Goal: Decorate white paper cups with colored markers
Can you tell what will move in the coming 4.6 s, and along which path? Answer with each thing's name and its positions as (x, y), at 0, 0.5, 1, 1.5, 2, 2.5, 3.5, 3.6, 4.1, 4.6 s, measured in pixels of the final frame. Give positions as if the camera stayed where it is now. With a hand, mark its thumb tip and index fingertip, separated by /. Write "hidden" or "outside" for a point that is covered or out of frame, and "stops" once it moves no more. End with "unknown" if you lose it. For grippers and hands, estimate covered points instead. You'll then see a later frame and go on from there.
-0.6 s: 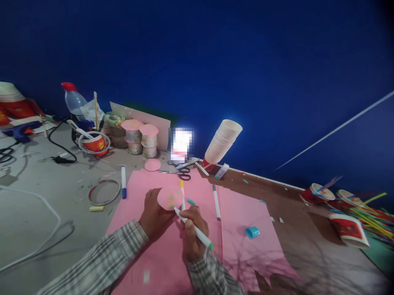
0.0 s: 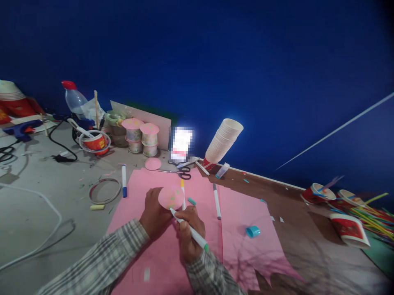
white marker with green end: (190, 229) (196, 225) (195, 225) (194, 227) (196, 224) (198, 224) (195, 227) (197, 227) stops
left hand: (173, 206)/(174, 202) (177, 207)/(174, 200) (176, 207)/(174, 199) (175, 206)/(174, 202) (175, 206)/(174, 200) (177, 209)/(174, 190) (177, 207)/(175, 205) stops
right hand: (184, 221)/(174, 217) (193, 217)/(182, 213) (192, 216)/(182, 213) (191, 217)/(180, 215) (191, 218)/(181, 212) (198, 218)/(185, 211) (188, 220)/(181, 216) (189, 219)/(182, 217) stops

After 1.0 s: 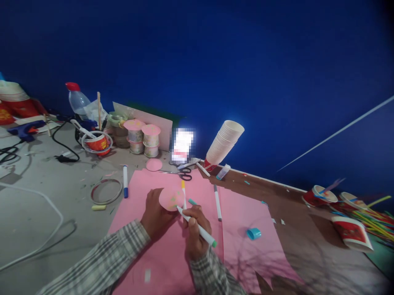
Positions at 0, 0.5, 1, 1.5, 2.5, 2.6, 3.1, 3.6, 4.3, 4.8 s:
left hand: (177, 208)/(175, 200) (176, 207)/(175, 202) (176, 207)/(175, 201) (177, 210)/(175, 191) (178, 208)/(176, 206) stops

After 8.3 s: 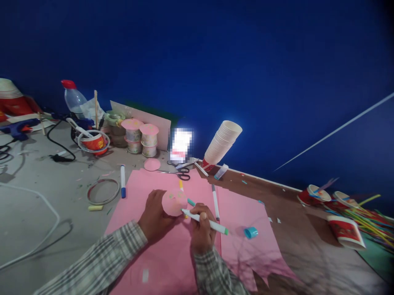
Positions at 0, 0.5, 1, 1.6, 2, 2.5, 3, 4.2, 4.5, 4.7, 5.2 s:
white marker with green end: hidden hidden (199, 222) (198, 221) (198, 223) (196, 225) (196, 225) (199, 222) (206, 219) stops

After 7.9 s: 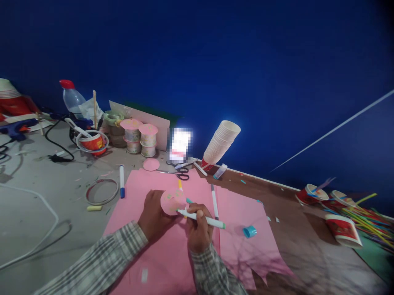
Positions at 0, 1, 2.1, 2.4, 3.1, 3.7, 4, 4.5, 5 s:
right hand: (200, 210)/(189, 213) (197, 207)/(188, 206) stops

